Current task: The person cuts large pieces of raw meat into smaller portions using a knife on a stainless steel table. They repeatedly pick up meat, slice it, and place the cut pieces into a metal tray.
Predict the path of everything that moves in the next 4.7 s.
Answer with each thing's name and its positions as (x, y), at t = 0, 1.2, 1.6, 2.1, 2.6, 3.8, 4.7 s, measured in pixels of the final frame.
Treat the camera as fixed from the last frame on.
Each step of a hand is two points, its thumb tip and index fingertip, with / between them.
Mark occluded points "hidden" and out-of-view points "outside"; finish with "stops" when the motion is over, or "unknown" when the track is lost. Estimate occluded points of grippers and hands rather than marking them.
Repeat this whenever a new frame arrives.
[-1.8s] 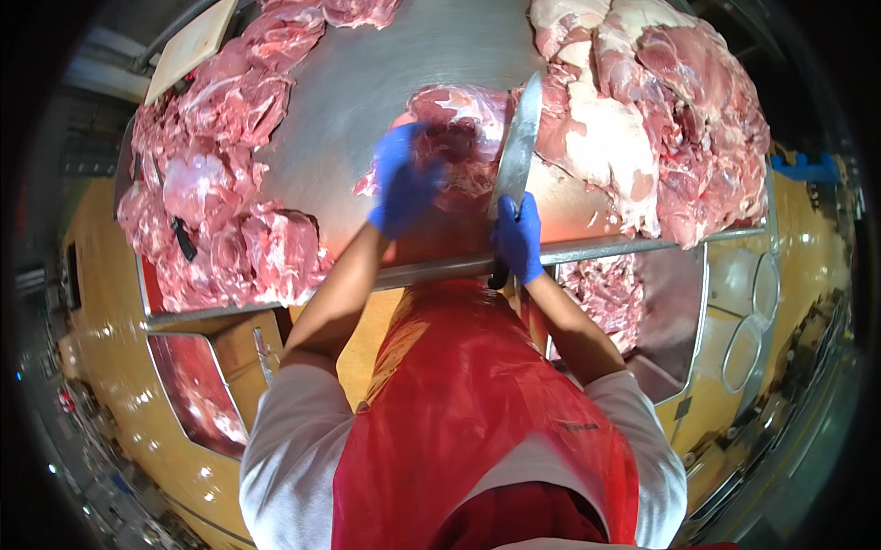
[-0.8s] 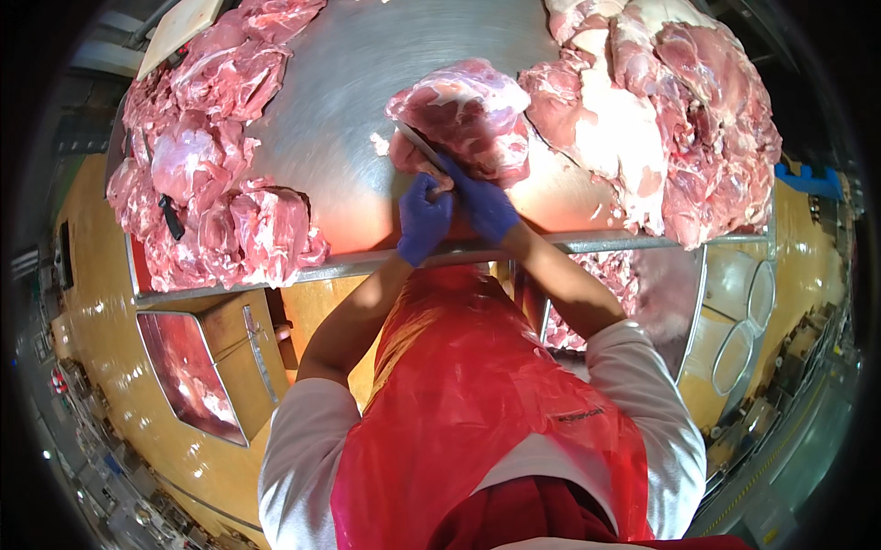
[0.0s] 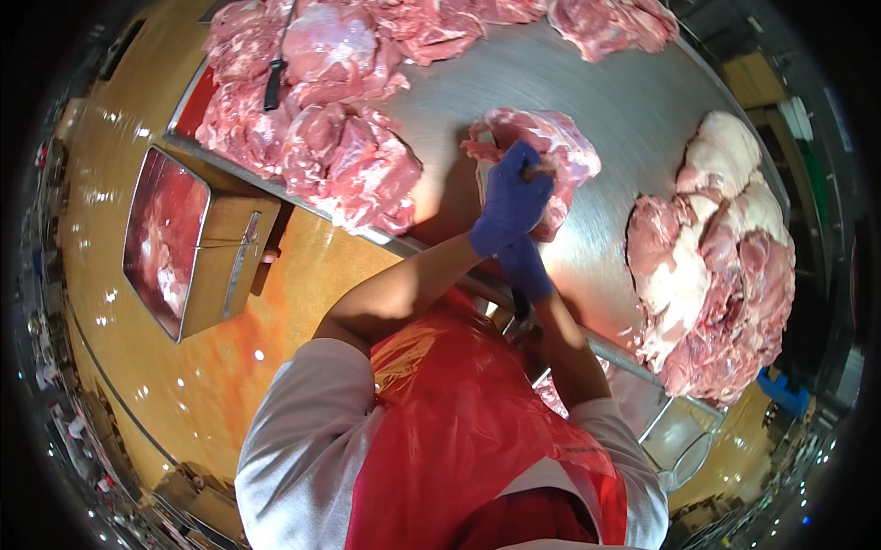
large butcher knife: (520, 300) (543, 199) (613, 132) (708, 349) (706, 323) (668, 269) (644, 254)
round chunk of raw meat: (544, 158) (494, 152) (552, 51) (571, 39) stops
large fatty slab of raw meat: (668, 272) (668, 272) (668, 272) (673, 267) (659, 280) (651, 230) (581, 198)
left hand: (540, 177)/(535, 173) (490, 181)/(487, 117) (534, 91)/(527, 57) (666, 235)/(678, 209) (638, 263)/(640, 255) (639, 233)/(650, 212) (510, 236)/(522, 210)
right hand: (499, 236)/(498, 222) (527, 201)/(525, 200) (595, 134)/(595, 138) (698, 348)/(696, 344) (699, 323)/(696, 316) (653, 276)/(651, 264) (632, 266)/(626, 267)

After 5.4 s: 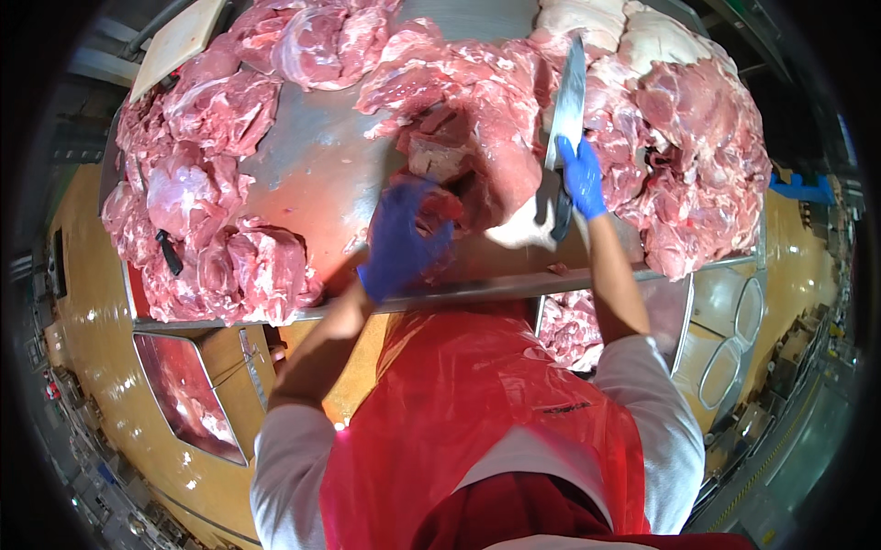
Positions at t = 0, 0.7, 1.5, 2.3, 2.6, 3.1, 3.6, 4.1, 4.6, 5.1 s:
large butcher knife: (566, 126) (632, 209) (565, 136) (557, 147) (559, 135) (525, 99) (555, 106) (540, 134) (571, 135) (469, 104)
large fatty slab of raw meat: (461, 135) (503, 151) (478, 160) (475, 165) (482, 159) (452, 160) (447, 167) (430, 152) (440, 145) (457, 140)
left hand: (447, 220)/(437, 177) (572, 208)/(568, 174) (471, 153)/(461, 131) (500, 141)/(501, 120) (402, 92)/(391, 69) (369, 145)/(352, 128) (470, 143)/(460, 115) (375, 159)/(351, 145) (350, 151)/(335, 134) (368, 148)/(359, 126)
right hand: (560, 137)/(558, 134) (620, 210)/(611, 206) (559, 144)/(561, 147) (552, 165)/(561, 150) (552, 159)/(556, 146) (524, 109)/(525, 106) (549, 108)/(548, 103) (527, 162)/(533, 162) (556, 156)/(563, 152) (471, 140)/(477, 132)

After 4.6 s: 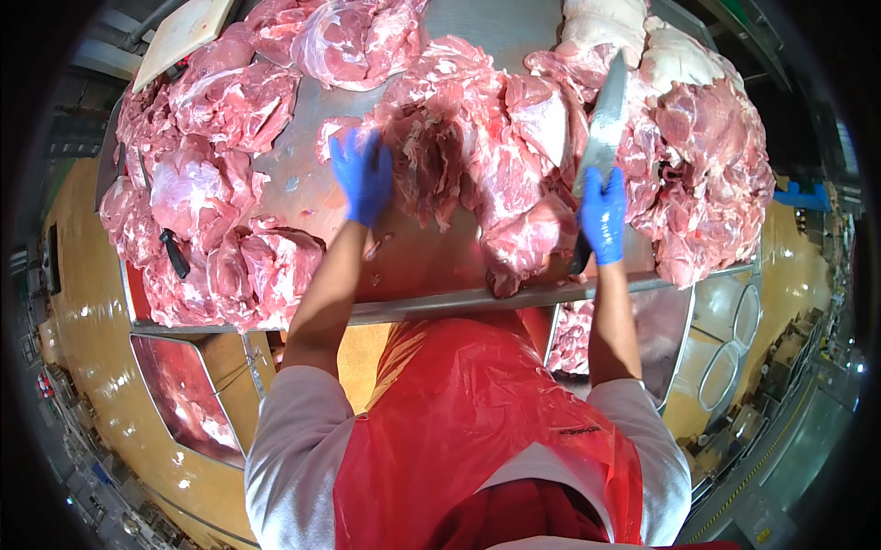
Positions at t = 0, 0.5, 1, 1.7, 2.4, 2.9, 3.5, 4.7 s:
large butcher knife: (600, 151) (503, 113) (504, 107) (505, 114) (526, 108) (519, 112) (430, 273) (352, 198)
honing steel with black handle: (167, 236) (167, 236) (167, 236) (167, 236) (167, 236) (167, 236) (167, 236) (154, 219)
large fatty slab of raw meat: (471, 151) (486, 147) (482, 155) (466, 146) (480, 146) (475, 148) (481, 155) (487, 163)
left hand: (378, 152)/(363, 133) (396, 150)/(389, 127) (417, 145)/(407, 115) (366, 154)/(353, 126) (408, 190)/(412, 170) (372, 203)/(371, 182) (378, 196)/(376, 187) (184, 231)/(184, 225)
right hand: (587, 171)/(591, 167) (504, 150)/(509, 142) (495, 142)/(509, 133) (498, 130)/(512, 127) (514, 124)/(528, 124) (513, 124)/(525, 122) (443, 297)/(441, 255) (355, 249)/(361, 260)

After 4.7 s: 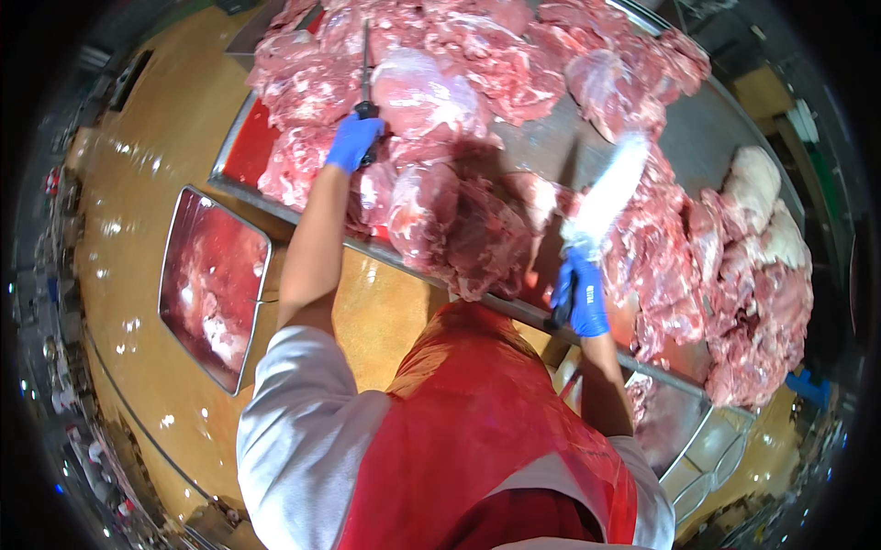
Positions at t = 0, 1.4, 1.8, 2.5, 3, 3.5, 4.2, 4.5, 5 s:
large butcher knife: (595, 220) (565, 449) (586, 422) (591, 418) (561, 441) (624, 410) (641, 308) (613, 274) (599, 185)
honing steel with black handle: (366, 89) (597, 402) (576, 418) (578, 420) (573, 407) (569, 391) (312, 90) (364, 109) (364, 109)
left hand: (380, 126)/(379, 121) (541, 339)/(544, 342) (532, 342)/(532, 348) (535, 338)/(536, 341) (520, 332)/(518, 334) (498, 330)/(494, 331) (350, 123)/(328, 111) (543, 213)/(559, 179) (597, 208)/(609, 189)
right hand: (572, 258)/(569, 269) (570, 462)/(576, 452) (592, 445)/(568, 460) (588, 451)/(576, 460) (570, 449)/(563, 461) (589, 444)/(580, 440) (641, 330)/(622, 344) (600, 300)/(610, 289) (565, 230)/(586, 203)

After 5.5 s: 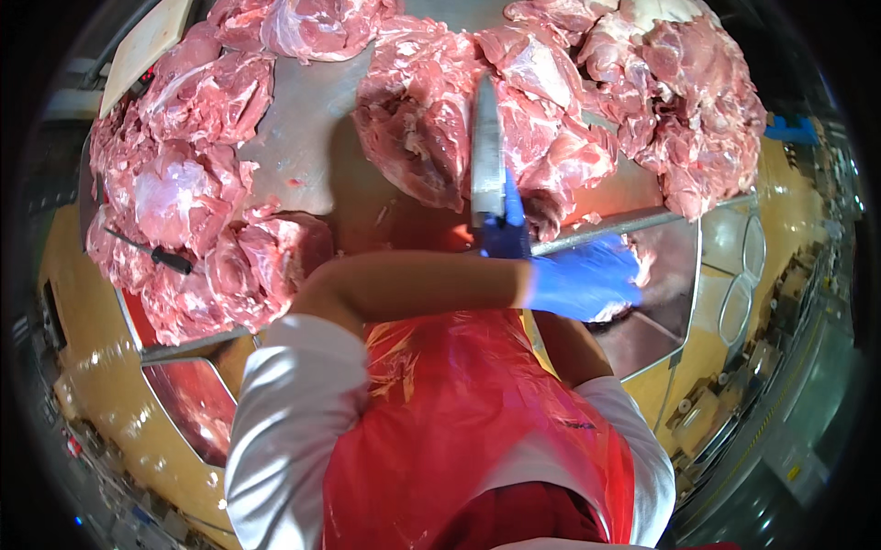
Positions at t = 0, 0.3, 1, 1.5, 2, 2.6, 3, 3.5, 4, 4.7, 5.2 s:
large butcher knife: (486, 165) (521, 134) (464, 114) (359, 166) (404, 180) (470, 196) (566, 159) (499, 160) (505, 188) (507, 111) (477, 56)
large fatty slab of raw meat: (475, 117) (478, 115) (471, 90) (476, 98) (476, 100) (486, 112) (485, 119) (484, 112) (500, 119) (482, 102) (470, 99)
small meat trimming: hidden hidden hidden hidden (387, 203) (695, 206) hidden hidden hidden hidden hidden
left hand: (596, 295)/(616, 285) (446, 192)/(443, 180) (390, 155)/(370, 151) (403, 198)/(395, 206) (377, 194)/(378, 213) (677, 251)/(684, 243) (463, 188)/(458, 175) (450, 209)/(451, 209) (485, 175)/(487, 181) (405, 139)/(386, 120) (424, 135)/(414, 108)
right hand: (492, 231)/(503, 194) (532, 175)/(536, 133) (493, 145)/(479, 103) (440, 180)/(400, 156) (469, 195)/(432, 171) (536, 247)/(526, 212) (577, 207)/(585, 165) (567, 149)/(524, 145) (527, 203)/(493, 178) (524, 156)/(532, 109) (482, 82)/(486, 38)

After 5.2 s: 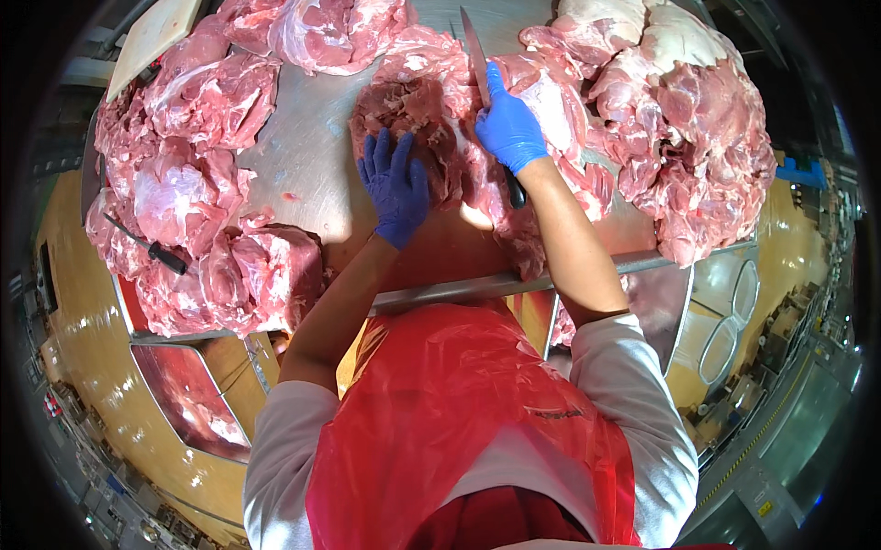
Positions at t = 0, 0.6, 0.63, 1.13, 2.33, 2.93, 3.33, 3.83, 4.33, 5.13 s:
large butcher knife: (482, 82) (493, 122) (485, 115) (495, 134) (510, 92) (495, 155) (504, 208) (503, 206) (510, 282) (501, 218)
large fatty slab of raw meat: (468, 131) (472, 133) (468, 133) (490, 129) (500, 129) (505, 137) (510, 154) (512, 152) (511, 151) (505, 150)
left hand: (419, 162)/(411, 133) (424, 160)/(417, 129) (426, 159)/(419, 128) (440, 160)/(432, 127) (422, 184)/(421, 149) (421, 184)/(416, 146) (456, 184)/(490, 156) (459, 183)/(486, 156) (459, 181)/(481, 156) (450, 186)/(474, 159)
right hand: (483, 111)/(493, 63) (486, 144)/(494, 96) (485, 137)/(494, 90) (490, 182)/(504, 134) (510, 134)/(521, 136) (496, 205)/(509, 195) (507, 275)/(515, 267) (499, 266)/(508, 258) (526, 338)/(527, 331) (509, 246)/(503, 277)

